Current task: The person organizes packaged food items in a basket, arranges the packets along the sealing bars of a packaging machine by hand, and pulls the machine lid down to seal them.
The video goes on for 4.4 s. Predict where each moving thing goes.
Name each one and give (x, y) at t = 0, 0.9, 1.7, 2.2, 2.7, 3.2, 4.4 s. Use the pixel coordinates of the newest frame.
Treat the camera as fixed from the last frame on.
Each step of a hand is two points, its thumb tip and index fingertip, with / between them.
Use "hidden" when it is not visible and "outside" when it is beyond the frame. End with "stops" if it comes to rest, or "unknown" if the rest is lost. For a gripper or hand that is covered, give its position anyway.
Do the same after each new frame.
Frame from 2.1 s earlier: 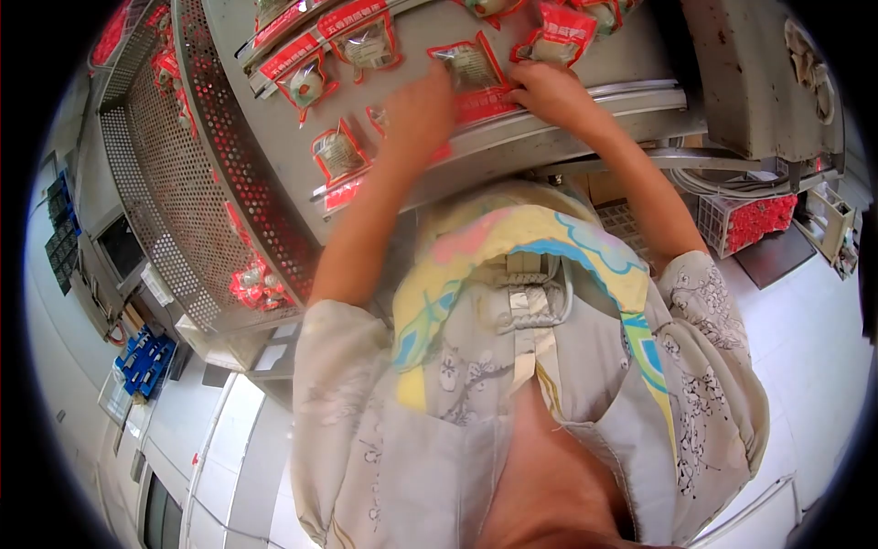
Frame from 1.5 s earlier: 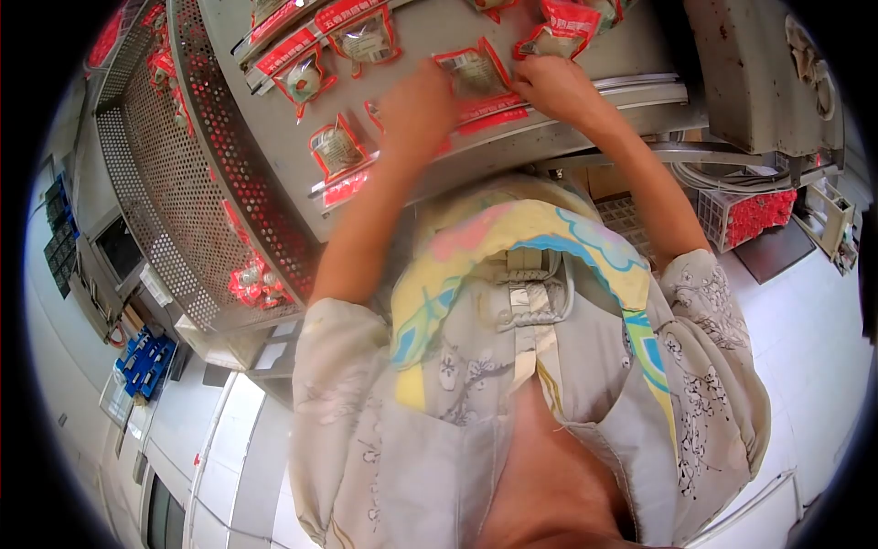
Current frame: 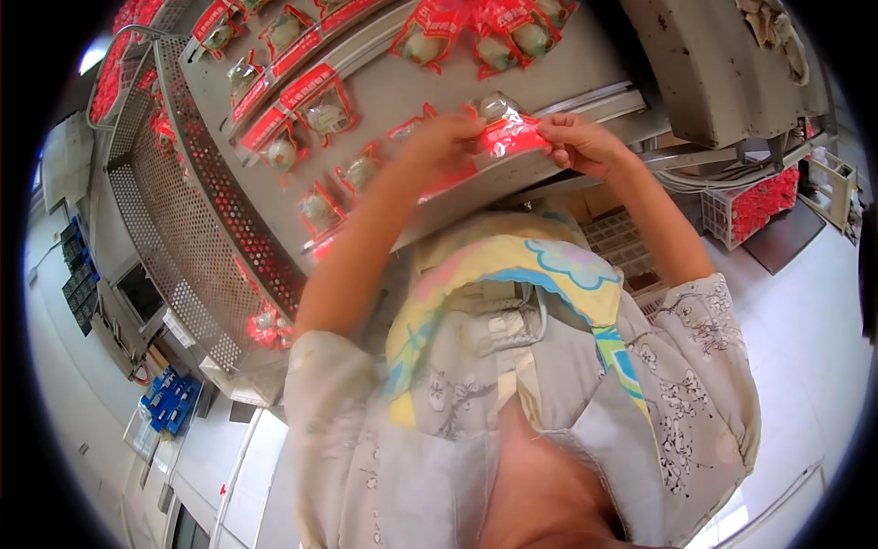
red and clear egg packet: (502, 124) (475, 93) (481, 97) (489, 104) (503, 108) (497, 112) (502, 116)
red and clear egg packet: (427, 37) (427, 37) (427, 37) (427, 37) (427, 37) (427, 37) (412, 58)
left hand: (485, 122)/(483, 122) (479, 127)/(447, 106) (469, 130)/(443, 96) (466, 120)/(436, 86) (474, 124)/(459, 98) (511, 156)/(523, 143) (360, 62)/(377, 68)
right hand: (538, 123)/(539, 135) (517, 108)/(525, 101) (522, 119)/(533, 108) (525, 113)/(536, 105) (535, 115)/(541, 104) (537, 115)/(541, 110) (408, 33)/(407, 45)

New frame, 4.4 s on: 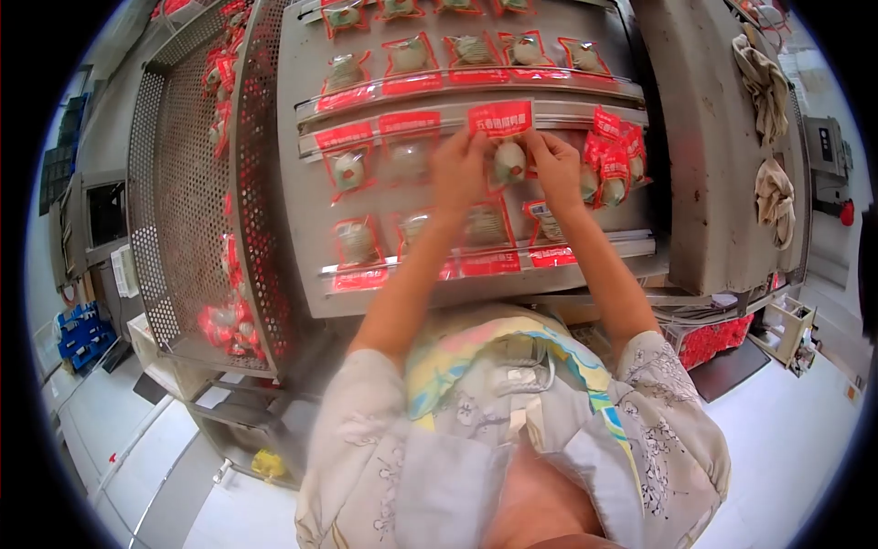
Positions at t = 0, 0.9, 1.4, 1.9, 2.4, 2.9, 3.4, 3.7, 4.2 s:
red and clear egg packet: (506, 148) (483, 143) (474, 133) (474, 143) stops
red and clear egg packet: (591, 173) (591, 173) (591, 173) (591, 173) (569, 153) (547, 152) (547, 148) (553, 150) (538, 127)
left hand: (482, 134)/(489, 147) (496, 169)/(472, 131) (476, 167)/(488, 139) (534, 173)/(531, 137) (549, 141)/(550, 145) (519, 142)/(525, 145) (524, 148)/(526, 147) (561, 172)/(552, 135) (551, 166)/(559, 142)
right hand: (529, 132)/(519, 140) (509, 131)/(507, 136) (495, 107)/(506, 105) (545, 108)/(564, 86) (603, 132)/(609, 108) (559, 141)/(569, 140) (556, 129)/(567, 139) (558, 130)/(563, 140) (549, 107)/(556, 105)

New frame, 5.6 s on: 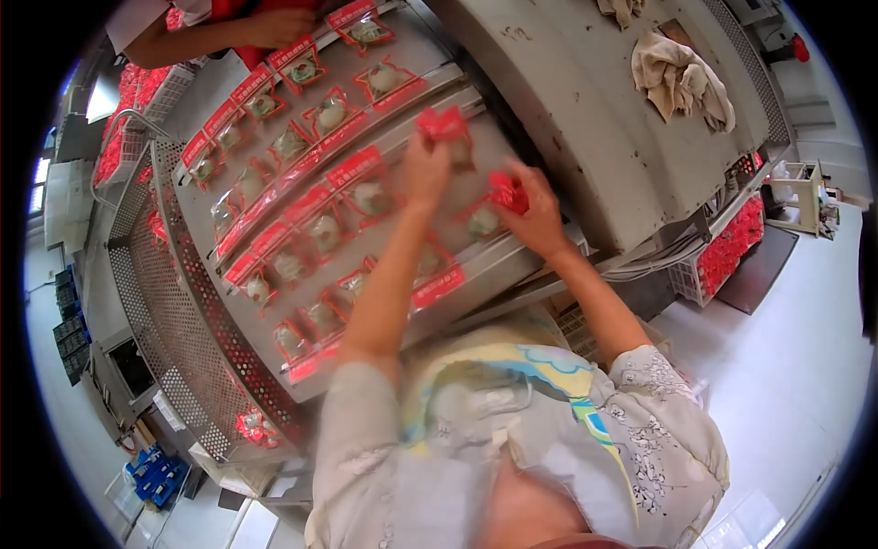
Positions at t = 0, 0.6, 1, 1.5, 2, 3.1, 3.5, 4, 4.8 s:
red and clear egg packet: (447, 139) (437, 149) (440, 158) (439, 163) (426, 150) stops
red and clear egg packet: (491, 211) (473, 240) (469, 224) (469, 224) (469, 224) (474, 205) (478, 223) (481, 222) (479, 201)
red and clear egg packet: hidden hidden (495, 190) (495, 190) (495, 190) (484, 144) (474, 166) stops
left hand: (447, 133)/(437, 131) (438, 154)/(424, 145) (431, 155)/(432, 156) (406, 160)/(423, 166) (431, 160)/(404, 160) (453, 210)/(450, 203) (463, 246)/(452, 229) (470, 229)/(470, 228) (471, 233)/(462, 226)
right hand: (493, 206)/(506, 171) (483, 257)/(484, 238) (457, 137)/(454, 145) (442, 140)/(455, 149) (446, 127)/(448, 138) (494, 143)/(497, 140) (494, 203)/(509, 223) (488, 218)/(498, 227) (508, 214)/(511, 215)

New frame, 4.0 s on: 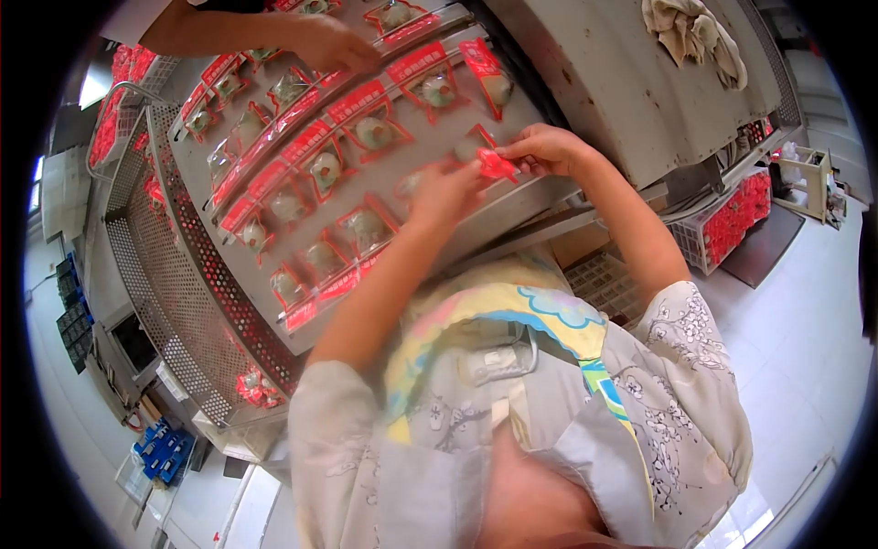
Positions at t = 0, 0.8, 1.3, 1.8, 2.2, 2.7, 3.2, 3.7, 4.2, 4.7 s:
red and clear egg packet: (487, 156) (485, 136) (487, 126) (489, 139) (484, 135) (487, 133) (506, 138) (512, 137) stops
red and clear egg packet: (488, 77) (488, 77) (488, 77) (488, 77) (488, 77) (488, 77) (488, 77) (488, 77) (488, 77) (469, 102)
left hand: (477, 157)/(476, 159) (478, 165)/(468, 158) (491, 165)/(463, 152) (498, 163)/(473, 144) (507, 161)/(483, 131) (490, 169)/(467, 156) (490, 165)/(483, 158) (521, 178)/(526, 165) (539, 179)/(543, 170) (535, 183)/(548, 170)
right hand: (495, 149)/(506, 159) (516, 146)/(520, 147) (512, 132)/(518, 125) (514, 155)/(516, 147) (514, 144)/(517, 140) (524, 154)/(525, 140) (531, 135)/(529, 129) (531, 129)/(529, 124) (530, 124)/(530, 118) (475, 71)/(500, 109)

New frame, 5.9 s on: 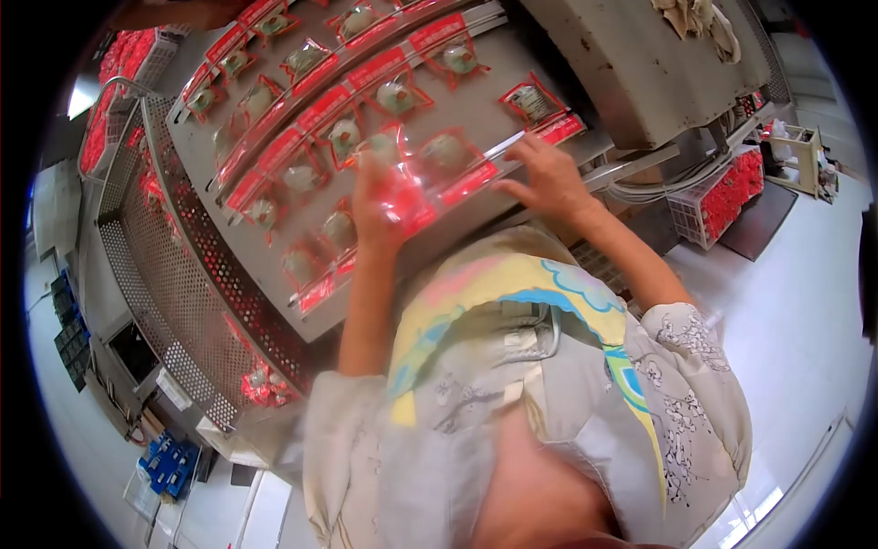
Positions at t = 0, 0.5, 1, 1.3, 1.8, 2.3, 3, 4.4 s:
red and clear egg packet: (447, 156) (453, 157) (478, 143) (494, 134) (486, 136) stops
red and clear egg packet: (392, 178) (423, 199) (447, 160) (470, 144) (451, 167) (442, 168) (415, 165) (390, 172)
left hand: (360, 160)/(393, 149) (404, 168)/(420, 165) (433, 125)/(448, 129) (449, 113)/(466, 117) (424, 138)/(440, 136) (432, 161)/(435, 153) (394, 246)/(389, 233) (356, 279)/(348, 267)
right hand: (502, 181)/(514, 157) (487, 175)/(507, 195) (515, 159)/(516, 179) (529, 154)/(529, 173) (526, 158)/(532, 179) (451, 153)/(468, 170) (433, 153)/(436, 162) (342, 238)/(322, 220)

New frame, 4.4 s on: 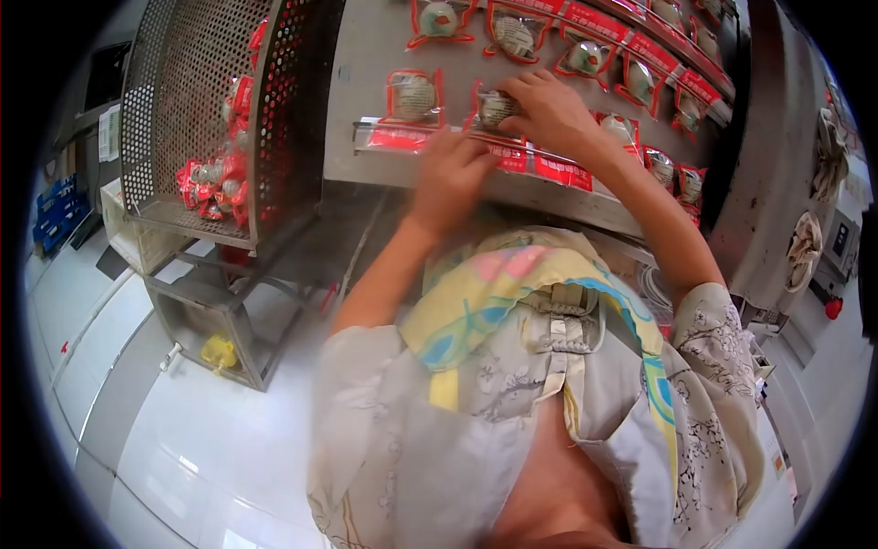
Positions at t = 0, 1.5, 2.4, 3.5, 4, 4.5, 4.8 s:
red and clear egg packet: (619, 135) (626, 152) (640, 164) (613, 138) (614, 141) (628, 154) (630, 152)
left hand: (484, 169)/(495, 154) (542, 186)/(549, 182) (632, 161)/(627, 164) (589, 158)/(594, 119) (583, 142)/(585, 117) (615, 190)/(625, 160) (609, 193)/(627, 193)
right hand: (505, 122)/(502, 89) (635, 134)/(639, 126) (650, 169)/(646, 175) (629, 171)/(637, 172) (638, 181)/(645, 176) (632, 218)/(643, 208) (650, 216)/(656, 210)

